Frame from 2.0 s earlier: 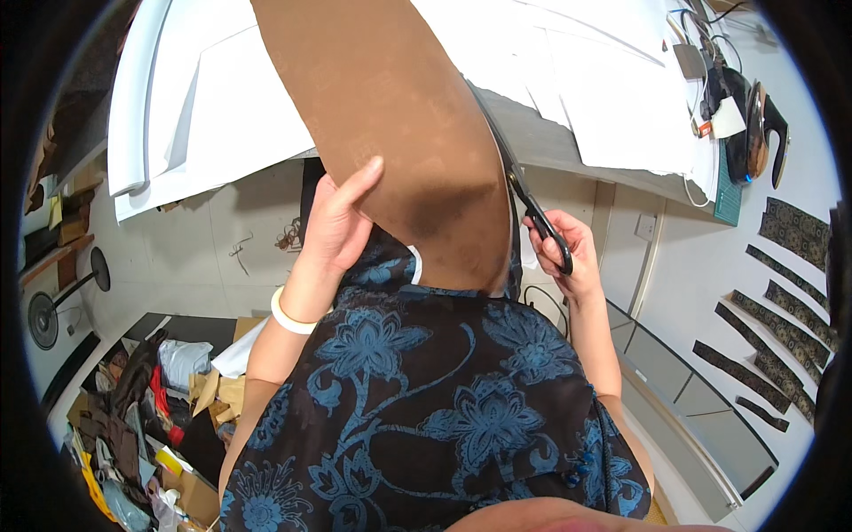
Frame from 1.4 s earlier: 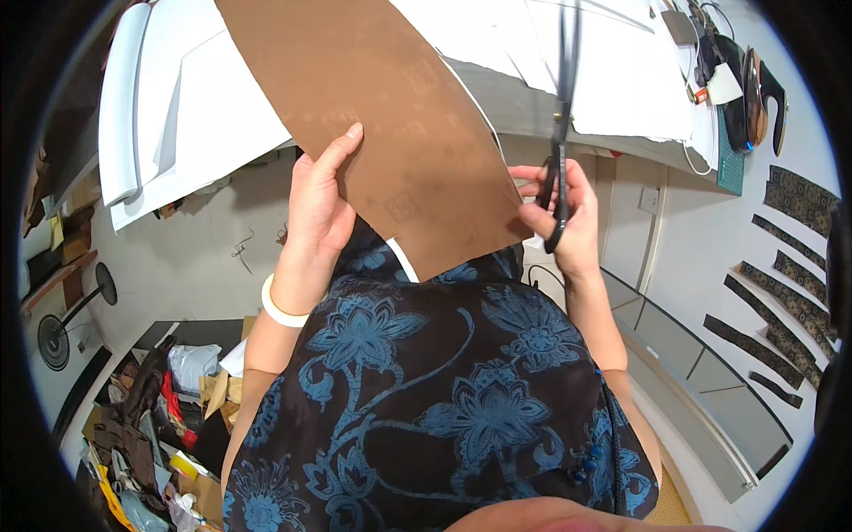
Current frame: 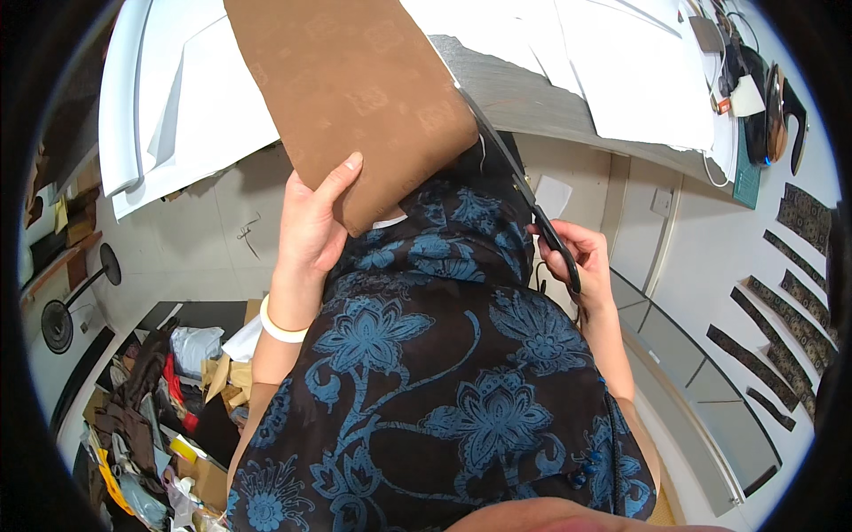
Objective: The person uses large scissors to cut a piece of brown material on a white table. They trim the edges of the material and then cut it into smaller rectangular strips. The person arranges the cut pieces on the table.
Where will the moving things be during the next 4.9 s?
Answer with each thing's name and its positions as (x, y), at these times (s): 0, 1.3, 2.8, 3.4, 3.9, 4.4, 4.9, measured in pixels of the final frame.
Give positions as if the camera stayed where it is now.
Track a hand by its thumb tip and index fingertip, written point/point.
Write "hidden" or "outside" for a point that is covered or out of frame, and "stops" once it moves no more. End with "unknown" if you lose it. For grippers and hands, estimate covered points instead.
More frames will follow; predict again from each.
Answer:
brown patterned material piece: (353, 80) (366, 101) (370, 111) (363, 113) (368, 115) stops
large black scissors: (524, 189) (517, 184) (511, 195) stops
left hand: (354, 157)/(350, 134) (393, 195)/(380, 159) (392, 197)/(376, 164) (383, 200)/(370, 171) (395, 200)/(381, 172) stops
right hand: (543, 258)/(533, 225) (542, 252)/(517, 219) (532, 263)/(512, 230) (524, 266)/(503, 232) (515, 264)/(509, 231) stops

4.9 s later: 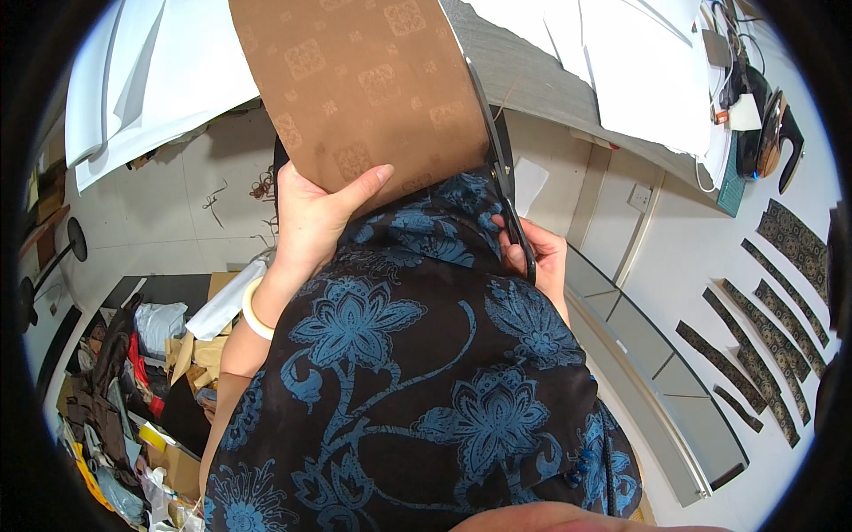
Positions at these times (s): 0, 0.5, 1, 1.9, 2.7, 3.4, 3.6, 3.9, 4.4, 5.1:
brown patterned material piece: (362, 77) (363, 77) (366, 81) (359, 72) (356, 54) (356, 54) (357, 53) (357, 49) (351, 30) (350, 29)
large black scissors: (502, 178) (502, 178) (506, 166) (502, 157) (497, 137) (492, 117) (491, 113) (489, 112) (485, 89) (481, 86)
left hand: (385, 171)/(372, 144) (386, 171)/(374, 142) (387, 174)/(376, 146) (388, 172)/(379, 151) (393, 185)/(384, 156) (392, 188)/(385, 159) (396, 188)/(387, 158) (396, 191)/(386, 159) (400, 194)/(390, 159) (397, 199)/(384, 158)
right hand: (500, 250)/(497, 217) (500, 247)/(498, 216) (510, 232)/(504, 202) (503, 228)/(499, 200) (502, 210)/(496, 183) (503, 182)/(491, 159) (499, 181)/(491, 158) (496, 184)/(488, 161) (500, 161)/(487, 147) (494, 159)/(484, 144)

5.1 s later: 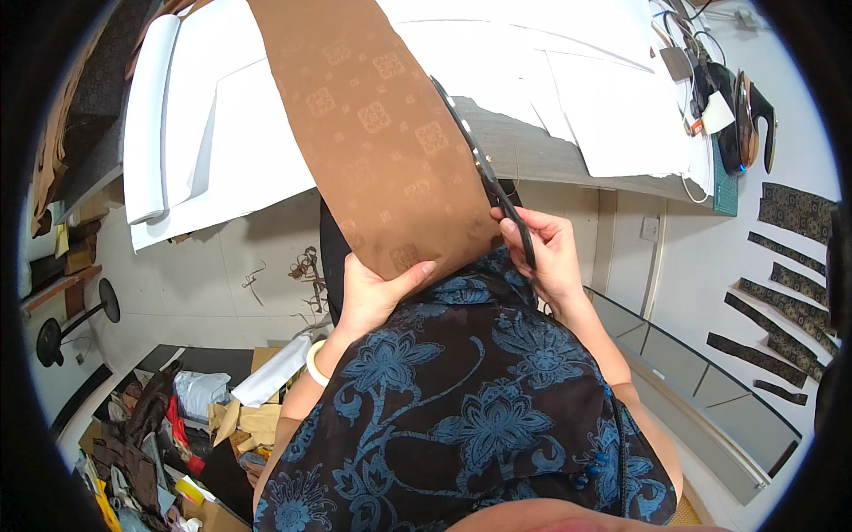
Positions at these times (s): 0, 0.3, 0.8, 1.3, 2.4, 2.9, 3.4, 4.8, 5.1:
brown patterned material piece: (377, 130) (378, 133) (387, 142) (378, 165) (396, 148) (387, 159) (367, 133) (378, 161) (374, 166)
large black scissors: (483, 166) (482, 156) (515, 138) (550, 150) (526, 178) (557, 190) (528, 183) (507, 225) (504, 230)
left hand: (430, 265)/(416, 234) (431, 268)/(421, 239) (402, 267)/(398, 221) (290, 175)/(323, 144) (380, 213)/(383, 182) (359, 211)/(358, 171) (332, 190)/(353, 164) (372, 229)/(361, 192) (372, 230)/(360, 194)
right hand: (502, 223)/(493, 212) (502, 207)/(490, 201) (485, 215)/(507, 194) (506, 206)/(535, 193) (507, 238)/(522, 216) (546, 253)/(551, 220) (530, 248)/(528, 218) (534, 281)/(510, 260) (532, 286)/(507, 266)

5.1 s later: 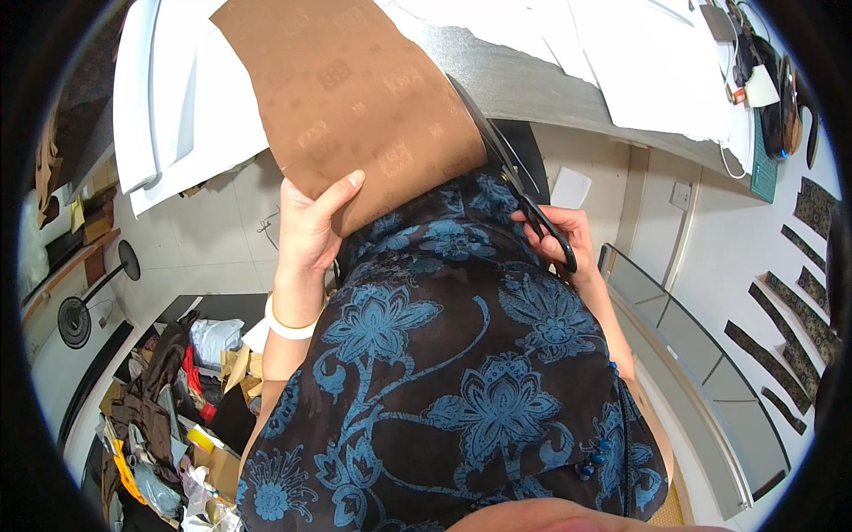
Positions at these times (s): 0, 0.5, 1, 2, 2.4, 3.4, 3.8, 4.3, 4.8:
brown patterned material piece: (359, 106) (360, 107) (361, 108) (367, 107) (378, 107) (382, 111) stops
large black scissors: (513, 178) (514, 180) (514, 178) (519, 176) (518, 162) (517, 158) (516, 156) (516, 154) (509, 140)
left hand: (356, 177)/(345, 137) (358, 176)/(343, 135) (360, 177)/(344, 135) (369, 176)/(357, 136) (385, 185)/(375, 147) (393, 192)/(385, 154) (396, 195)/(389, 158) (396, 197)/(388, 157) (400, 202)/(395, 168)
right hand: (540, 245)/(516, 218) (537, 245)/(518, 218) (536, 245)/(519, 217) (532, 243)/(524, 217) (539, 232)/(527, 209) (540, 222)/(524, 200) (533, 220)/(521, 199) (530, 220)/(521, 200) (527, 199)/(516, 181)

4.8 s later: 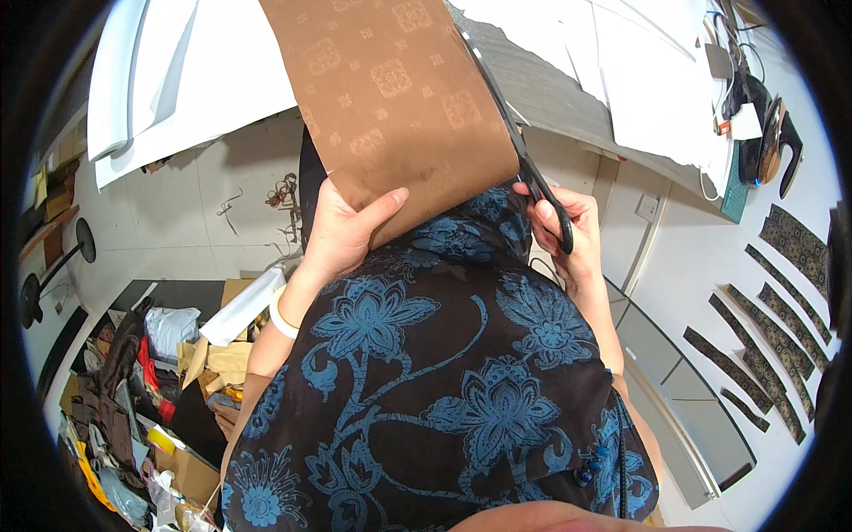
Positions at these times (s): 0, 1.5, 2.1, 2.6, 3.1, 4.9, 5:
brown patterned material piece: (397, 100) (389, 81) (391, 82) (395, 90) (391, 90) outside outside
large black scissors: (516, 144) (516, 129) (514, 129) (509, 117) (535, 106) (685, 108) (679, 99)
left hand: (402, 194)/(397, 157) (410, 199)/(409, 169) (411, 201)/(411, 168) (416, 209)/(415, 175) (408, 206)/(406, 173) outside outside
right hand: (531, 203)/(516, 184) (526, 195)/(515, 177) (519, 191)/(511, 170) (519, 178)/(508, 162) (533, 175)/(528, 154) (640, 129)/(662, 135) (634, 121)/(661, 126)

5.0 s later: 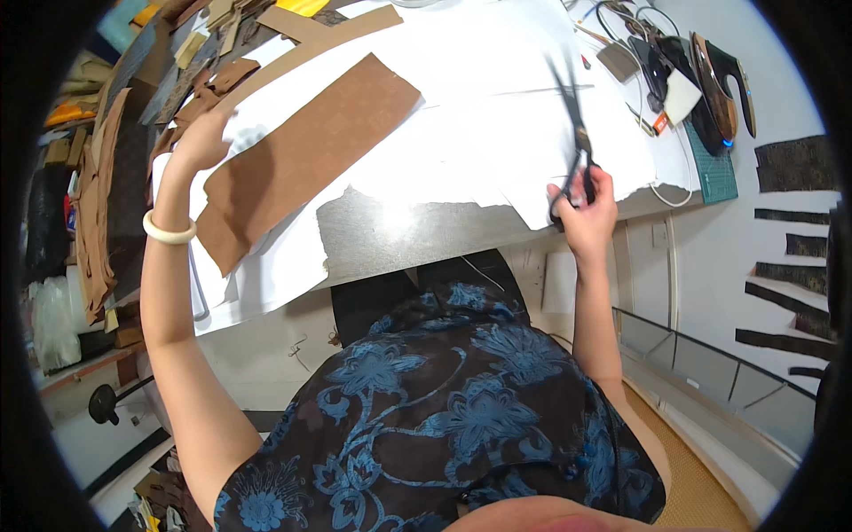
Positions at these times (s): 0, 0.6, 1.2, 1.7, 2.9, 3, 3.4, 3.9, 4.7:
brown patterned material piece: (306, 149) (319, 160) (379, 210) (369, 206) (392, 209) (393, 211) (394, 211) (391, 210) (386, 209)
large black scissors: (582, 138) (607, 159) (580, 175) (573, 225) (548, 282) stops
left hand: (235, 146)/(239, 121) (346, 93)/(330, 92) (450, 141)/(437, 128) (487, 248)/(500, 247) (497, 241)/(519, 219) stops
right hand: (552, 188)/(581, 174) (601, 205)/(614, 196) (570, 234)/(577, 215) (575, 278)/(573, 261) (551, 335)/(545, 318) stops

